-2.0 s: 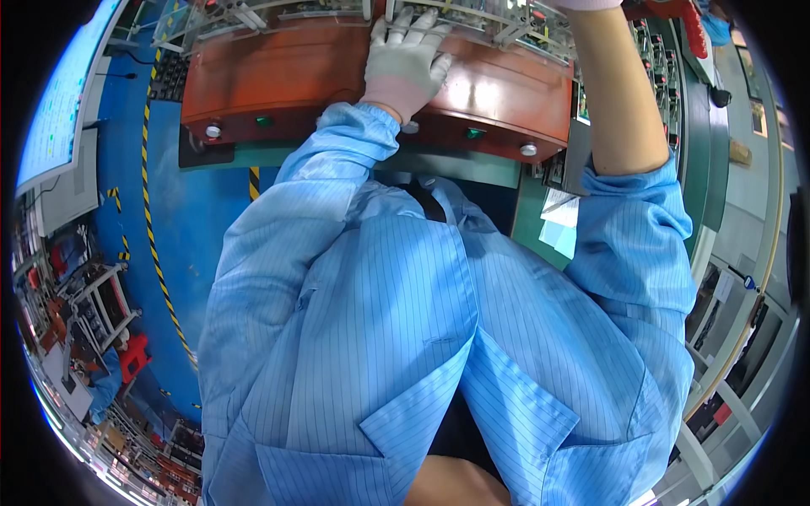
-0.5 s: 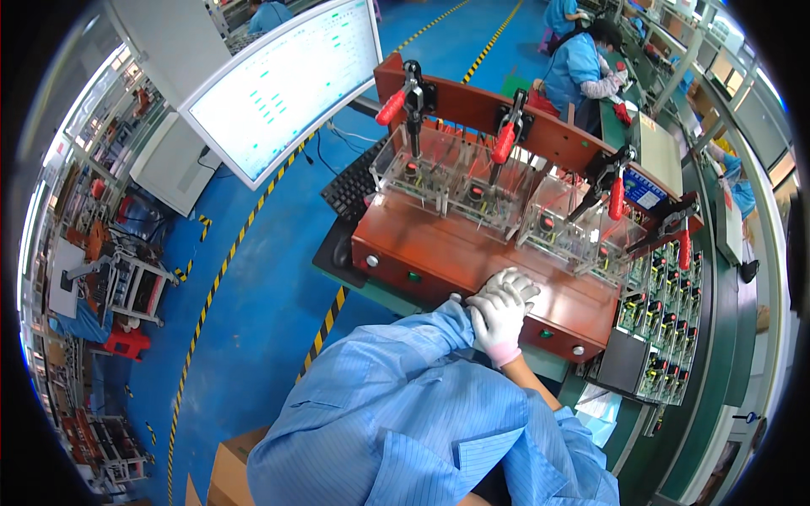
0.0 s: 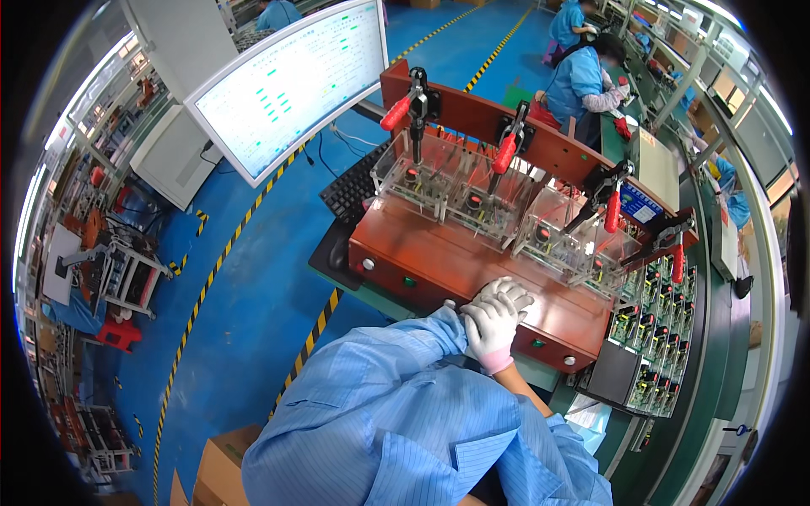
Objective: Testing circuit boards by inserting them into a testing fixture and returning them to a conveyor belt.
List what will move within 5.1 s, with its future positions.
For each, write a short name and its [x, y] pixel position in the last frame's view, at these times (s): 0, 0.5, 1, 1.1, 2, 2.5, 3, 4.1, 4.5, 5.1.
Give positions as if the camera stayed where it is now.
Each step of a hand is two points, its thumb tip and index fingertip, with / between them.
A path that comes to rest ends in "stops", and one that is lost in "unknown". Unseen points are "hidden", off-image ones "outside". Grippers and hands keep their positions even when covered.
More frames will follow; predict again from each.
toggle clamp with red handle: [506, 149] [506, 149] [506, 149] [506, 149] [506, 149] [506, 149] [506, 149] [506, 149] [510, 161] [562, 141]

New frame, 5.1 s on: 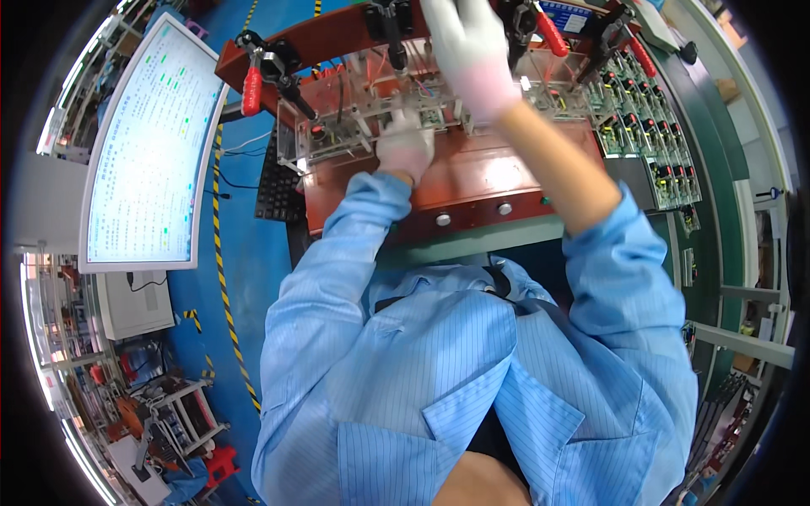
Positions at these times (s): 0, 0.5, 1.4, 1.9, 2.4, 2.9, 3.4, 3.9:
green circuit board: [402, 118] [478, 188] [608, 405] [633, 401] hidden hidden hidden hidden
green circuit board: hidden hidden [693, 282] [693, 282] [693, 282] [698, 280] [653, 193] [638, 186]
left hand: [424, 133]/[409, 113] [452, 186]/[445, 174] [592, 257]/[583, 255] [593, 253]/[584, 255] [592, 231]/[586, 233] [599, 247]/[594, 246] [592, 248]/[587, 247] [541, 239]/[537, 233]
right hand: [411, 27]/[409, 11] [478, 204]/[468, 211] [605, 413]/[604, 404] [645, 389]/[650, 394] [679, 281]/[672, 279] [694, 276]/[688, 274] [659, 199]/[654, 203] [640, 193]/[639, 195]

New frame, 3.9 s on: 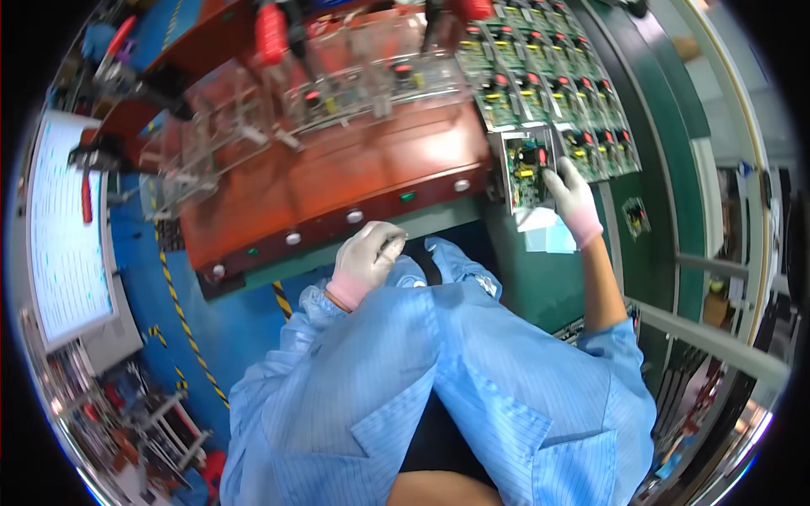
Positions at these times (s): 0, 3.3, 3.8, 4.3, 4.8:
green circuit board: [528, 168] hidden hidden [232, 144] [232, 144]
left hand: [401, 245]/[400, 237] [280, 173]/[277, 156] [280, 173]/[278, 155] [280, 176]/[277, 157] [302, 188]/[298, 181]

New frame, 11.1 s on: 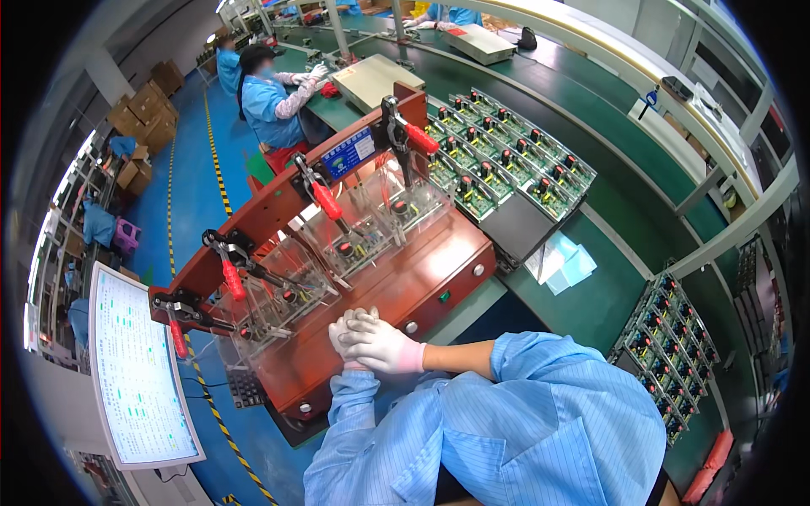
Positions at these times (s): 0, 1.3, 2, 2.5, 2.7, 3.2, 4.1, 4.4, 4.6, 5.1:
left hand: [374, 312]/[363, 325] [381, 307]/[376, 316] [383, 307]/[377, 320] [380, 308]/[376, 318] [378, 314]/[372, 311] [401, 296]/[397, 295] [488, 278]/[477, 271] [478, 273]/[463, 266] [468, 269]/[449, 264] [388, 285]/[364, 297]
right hand: [360, 361]/[348, 352] [368, 355]/[355, 351] [369, 353]/[356, 349] [367, 354]/[354, 349] [366, 357]/[352, 351] [352, 348]/[344, 339] [405, 302]/[415, 291] [365, 321]/[376, 310] [334, 346]/[341, 337] [338, 372]/[336, 366]

